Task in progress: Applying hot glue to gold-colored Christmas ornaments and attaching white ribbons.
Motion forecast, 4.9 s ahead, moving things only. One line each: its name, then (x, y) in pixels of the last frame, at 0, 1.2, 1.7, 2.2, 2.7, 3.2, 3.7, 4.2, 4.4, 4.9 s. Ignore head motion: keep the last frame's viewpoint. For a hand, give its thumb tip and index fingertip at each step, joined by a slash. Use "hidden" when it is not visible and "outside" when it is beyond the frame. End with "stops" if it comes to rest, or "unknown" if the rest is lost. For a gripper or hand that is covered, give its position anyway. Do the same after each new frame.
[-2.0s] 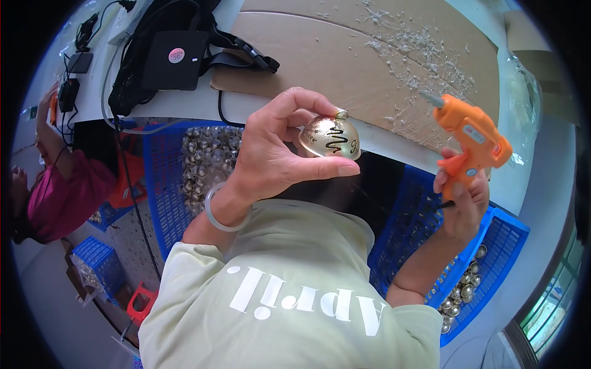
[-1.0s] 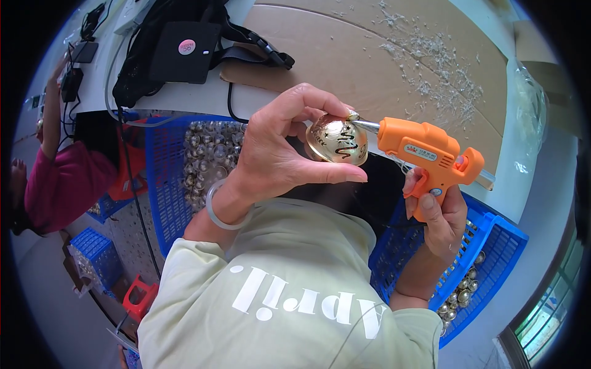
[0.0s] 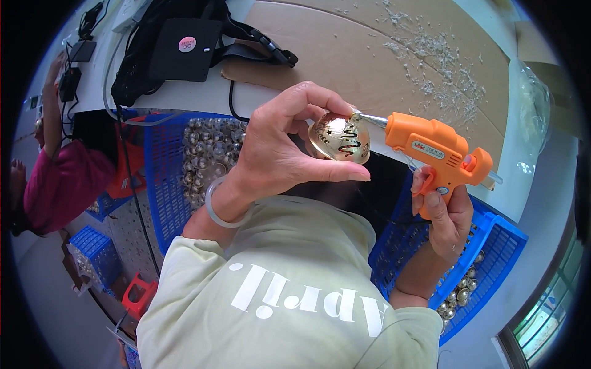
orange hot glue gun: (432, 147) (428, 155) (476, 136) (492, 104) stops
gold bell ornament: (339, 139) (340, 145) (338, 137) (344, 141) (342, 148) (346, 154) (345, 156) (345, 156) (346, 152) (338, 143)
white ribbon bow: hidden hidden hidden hidden hidden (549, 151) (548, 141) (553, 136) (540, 126) (449, 135)
left hand: (364, 175)/(347, 114) (363, 181)/(350, 119) (353, 175)/(337, 107) (351, 175)/(340, 111) (349, 182)/(341, 118) (353, 190)/(344, 129) (353, 191)/(341, 132) (354, 190)/(343, 134) (356, 185)/(344, 126) (351, 179)/(343, 115)
right hand: (430, 195)/(436, 156) (426, 203)/(437, 164) (475, 182)/(474, 152) (539, 137)/(535, 136) (529, 138)/(530, 137) (543, 155)/(544, 148) (545, 151)/(544, 145) (556, 147)/(554, 141) (547, 144)/(541, 130) (466, 133)/(454, 114)

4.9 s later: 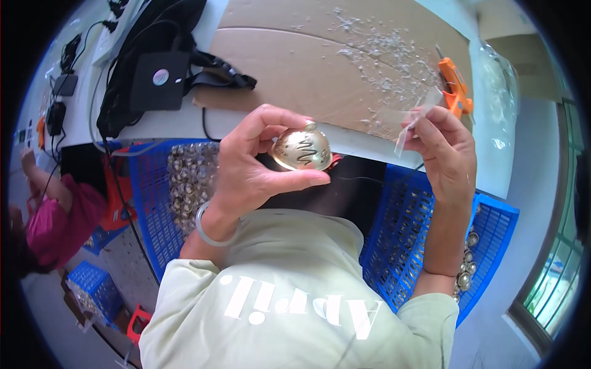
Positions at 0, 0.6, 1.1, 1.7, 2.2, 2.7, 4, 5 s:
gold bell ornament: (302, 150) (309, 158) (311, 164) (312, 165) (307, 154) (307, 159) (307, 162) (309, 167)
white ribbon bow: (409, 125) (332, 163) (328, 152) (327, 154) (318, 135) (320, 144) (318, 148) (322, 152)
left hand: (319, 181)/(302, 124) (335, 182)/(316, 133) (337, 192)/(318, 142) (337, 190)/(320, 142) (334, 183)/(308, 130) (333, 187)/(309, 134) (334, 190)/(309, 137) (336, 199)/(313, 143)
right hand: (425, 119)/(411, 104) (354, 162)/(349, 154) (349, 155)/(348, 148) (346, 156)/(351, 134) (359, 164)/(351, 149) (337, 177)/(324, 148) (342, 167)/(324, 152) (346, 161)/(341, 150)

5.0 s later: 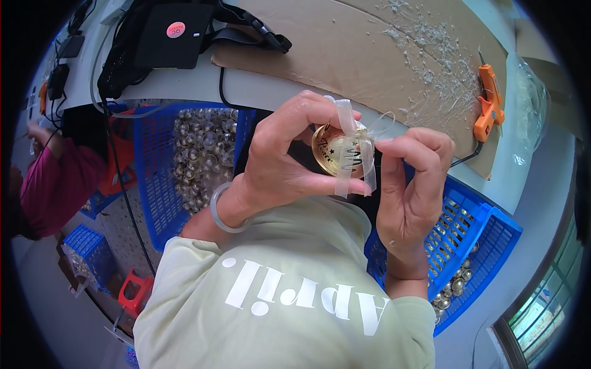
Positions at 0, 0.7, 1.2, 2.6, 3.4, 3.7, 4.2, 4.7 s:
gold bell ornament: (340, 150) (337, 149) (229, 149) (513, 214) (366, 111) (365, 117) (368, 143) (379, 171)
white ribbon bow: (358, 136) (351, 133) (238, 136) hidden hidden hidden hidden hidden
left hand: (364, 191)/(350, 124) (360, 188)/(347, 123) (227, 181)/(204, 116) (345, 172)/(346, 180) (372, 139)/(370, 70) (373, 154)/(365, 64) (364, 172)/(387, 110) (365, 196)/(392, 145)
right hand: (383, 151)/(383, 138) (404, 168)/(421, 142) (529, 249)/(526, 244) (503, 224)/(520, 212) (422, 132)/(424, 107) (459, 141)/(452, 114) (471, 149)/(458, 120) (446, 121)/(456, 106)

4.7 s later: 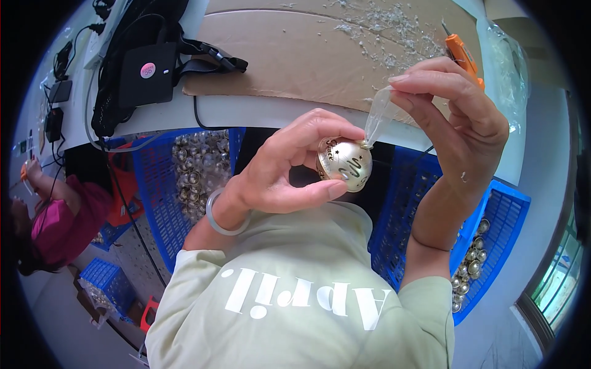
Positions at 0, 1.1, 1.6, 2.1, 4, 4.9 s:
orange hot glue gun: (462, 55) (462, 55) (462, 55) (471, 67) (412, 134) (416, 142)
gold bell ornament: (344, 163) (343, 187) (347, 175) (333, 143) (318, 133) (321, 135)
left hand: (338, 190)/(358, 137) (329, 220)/(361, 168) (344, 216)/(366, 152) (346, 174)/(341, 114) (332, 166)/(326, 103) (334, 170)/(330, 104)
right hand: (404, 100)/(405, 80) (392, 100)/(391, 85) (374, 109)/(375, 101) (467, 91)/(473, 93) (418, 183)/(411, 148) (416, 191)/(413, 163)

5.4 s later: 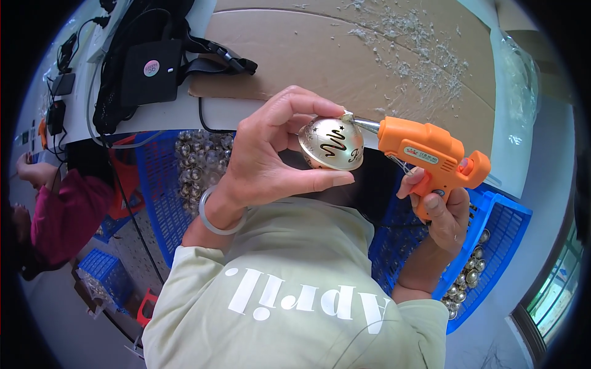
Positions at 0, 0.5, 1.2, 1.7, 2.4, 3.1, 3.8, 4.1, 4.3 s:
orange hot glue gun: (426, 151) (489, 80) (474, 74) stops
gold bell ornament: (331, 144) (320, 132) (315, 152) (312, 153) (315, 150) (334, 143) (334, 153) stops
white ribbon bow: hidden hidden hidden hidden (521, 90) (404, 155) (352, 134) stops
left hand: (341, 183)/(342, 112) (330, 171)/(322, 103) (322, 184)/(318, 122) (321, 183)/(313, 121) (324, 185)/(317, 124) (348, 175)/(340, 110) (349, 178)/(341, 123) (349, 180)/(339, 121) (353, 183)/(343, 120)
right hand: (429, 199)/(420, 166) (496, 101)/(472, 97) (512, 89)/(516, 92) (508, 85)/(510, 84) (523, 92)/(525, 88) (414, 156)/(413, 142) (358, 141)/(364, 128) (378, 154)/(385, 143) (368, 161)/(367, 148)

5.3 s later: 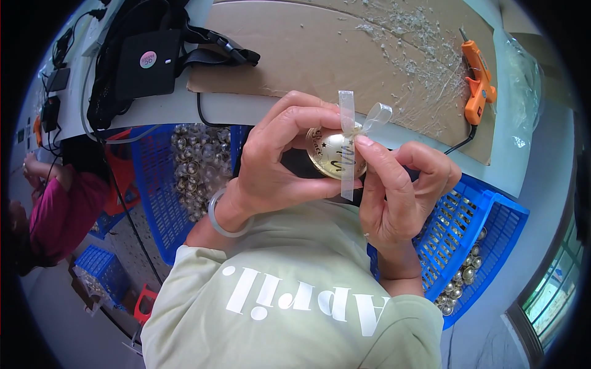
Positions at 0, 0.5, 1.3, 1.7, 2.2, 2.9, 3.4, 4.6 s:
gold bell ornament: (336, 152) (335, 151) (335, 154) (333, 154) (329, 155) (215, 178) (214, 193) hidden
white ribbon bow: (354, 133) (352, 134) (351, 134) (349, 136) (346, 136) (219, 150) (221, 165) hidden
left hand: (351, 177)/(343, 119) (347, 176)/(343, 121) (347, 182)/(341, 123) (341, 182)/(336, 124) (341, 177)/(337, 128) (219, 202)/(204, 135) (211, 222)/(206, 146) (189, 169)/(178, 152)
right hand: (368, 168)/(361, 144) (368, 159)/(360, 143) (367, 159)/(363, 142) (365, 159)/(358, 143) (365, 165)/(359, 143) (515, 225)/(524, 215) (299, 189)/(299, 145) (529, 220)/(527, 210)

